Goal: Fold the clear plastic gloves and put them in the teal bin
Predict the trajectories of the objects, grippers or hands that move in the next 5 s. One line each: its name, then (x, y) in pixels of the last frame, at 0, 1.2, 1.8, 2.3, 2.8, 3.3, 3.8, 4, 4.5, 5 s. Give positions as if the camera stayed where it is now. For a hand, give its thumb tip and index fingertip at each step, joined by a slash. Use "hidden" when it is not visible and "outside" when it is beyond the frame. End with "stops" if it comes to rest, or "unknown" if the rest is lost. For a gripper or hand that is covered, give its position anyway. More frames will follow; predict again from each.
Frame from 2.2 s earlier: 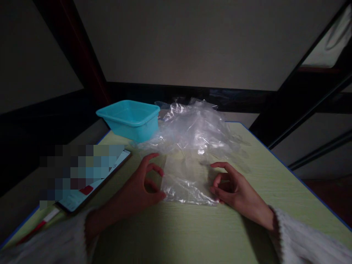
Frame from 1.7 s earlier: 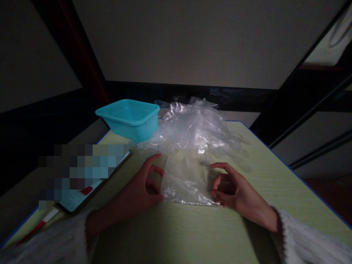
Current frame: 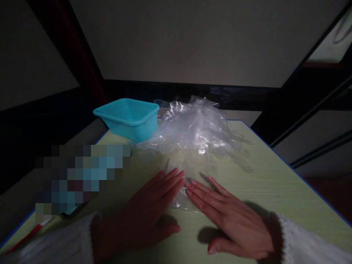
left hand: (179, 228)/(189, 183) (170, 176)/(166, 155) (171, 178)/(175, 161) (165, 174)/(173, 152) (167, 206)/(179, 181) (166, 221)/(181, 188) (166, 225)/(180, 186) (168, 227)/(178, 181) stops
right hand: (204, 258)/(185, 193) outside/(182, 203) (205, 260)/(182, 206) (206, 263)/(183, 203) unknown

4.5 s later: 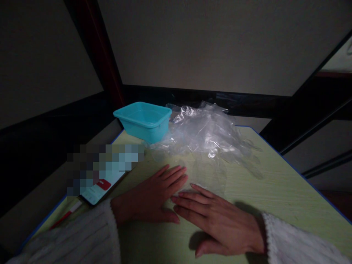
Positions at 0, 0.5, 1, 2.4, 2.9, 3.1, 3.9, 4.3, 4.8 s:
clear plastic glove: (200, 178) (202, 179) (201, 178) (199, 181) (200, 181) (202, 177) (204, 177) (208, 188) (198, 202)
left hand: (182, 226)/(190, 180) (181, 225)/(188, 180) (179, 225)/(189, 181) (182, 217)/(194, 190) (179, 208)/(189, 190) (181, 202)/(190, 189) (176, 186)/(187, 178) (182, 188)/(187, 189) (182, 170)/(177, 180)
right hand: (192, 257)/(173, 213) (190, 261)/(169, 213) (201, 247)/(184, 196) (216, 213)/(209, 210) (219, 202)/(216, 207) (222, 199)/(217, 202) (233, 185)/(227, 187) (249, 179)/(250, 186) (216, 171)/(220, 175)

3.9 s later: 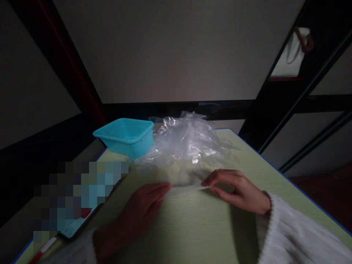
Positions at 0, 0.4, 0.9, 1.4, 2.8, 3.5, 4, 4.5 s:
clear plastic glove: (186, 185) (185, 196) (181, 212) (182, 206) (185, 206) (185, 207) (173, 218) (170, 215)
left hand: (161, 199)/(172, 188) (160, 201)/(168, 201) (164, 182)/(160, 193) (153, 178)/(154, 171) (163, 192)/(169, 180) (164, 191)/(170, 176) (163, 187)/(169, 173) (164, 187)/(170, 173)
right hand: (210, 188)/(206, 191) (217, 181)/(221, 187) (195, 178)/(202, 180) (202, 176)/(205, 177) (211, 171)/(203, 173) (204, 182)/(196, 183) (201, 204)/(195, 210) (195, 203)/(185, 207)

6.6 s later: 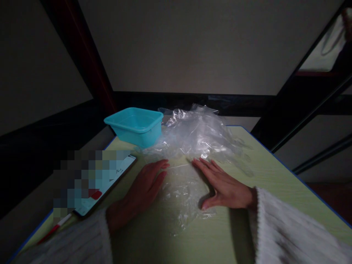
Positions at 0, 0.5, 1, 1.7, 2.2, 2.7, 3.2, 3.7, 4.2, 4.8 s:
clear plastic glove: (183, 194) (185, 196) (185, 197) (184, 196) (182, 188) (180, 177) (178, 174) stops
left hand: (163, 171)/(169, 165) (167, 185)/(175, 171) (166, 182)/(172, 170) (166, 181)/(173, 171) (163, 177)/(169, 170) (158, 176)/(164, 169) (158, 176)/(159, 160) (161, 184)/(159, 160) stops
right hand: (198, 210)/(192, 160) (215, 223)/(198, 202) (213, 216)/(204, 213) (207, 200)/(199, 203) (206, 191)/(198, 194) (197, 172)/(203, 180) (197, 169)/(197, 165) (197, 168)/(197, 162) (198, 167)/(196, 162) (200, 169)/(195, 164)

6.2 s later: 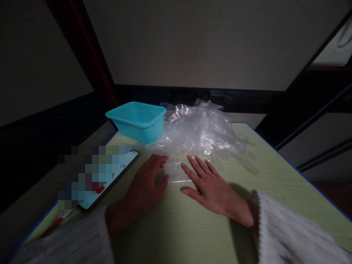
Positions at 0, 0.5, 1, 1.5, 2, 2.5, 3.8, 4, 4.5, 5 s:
clear plastic glove: (181, 170) (184, 171) (185, 171) (189, 169) (188, 169) (190, 173) (192, 177) stops
left hand: (164, 173)/(169, 160) (189, 207)/(189, 173) (188, 209)/(186, 174) (186, 205)/(188, 171) (175, 181)/(180, 166) (179, 189)/(188, 185) (172, 179)/(180, 179) (172, 180)/(181, 181) (174, 185)/(183, 186) (174, 183)/(182, 182)
right hand: (181, 192)/(181, 166) (181, 193)/(181, 166) (183, 193)/(183, 164) (206, 163)/(199, 151) (212, 165)/(200, 163) (217, 174)/(203, 170) (220, 174)/(205, 175) (218, 171)/(205, 170) (220, 171)/(206, 170) (220, 170)/(208, 172)

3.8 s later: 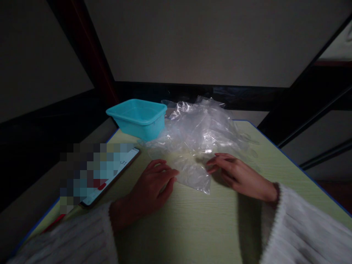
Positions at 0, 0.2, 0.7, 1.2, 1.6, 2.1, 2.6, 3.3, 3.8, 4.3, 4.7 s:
clear plastic glove: (193, 175) (193, 175) (194, 174) (194, 175) (192, 176) (188, 172) (186, 170) (187, 170) (187, 170) (188, 171) (191, 179)
left hand: (173, 177)/(181, 176) (173, 178)/(182, 178) (175, 182)/(185, 183) (176, 181)/(183, 179) (170, 172)/(178, 166) (165, 169)/(172, 159) (194, 227)/(201, 184) (195, 234)/(204, 192) (197, 233)/(205, 192) (196, 232)/(203, 191) (192, 209)/(195, 179)
right hand: (222, 172)/(206, 172) (219, 169)/(206, 168) (222, 169)/(207, 168) (221, 168)/(209, 169) (221, 171)/(207, 173) (218, 177)/(202, 179) (219, 177)/(205, 181) (220, 182)/(204, 187) (210, 181)/(210, 189) (209, 184)/(212, 189) (208, 191)/(214, 197)

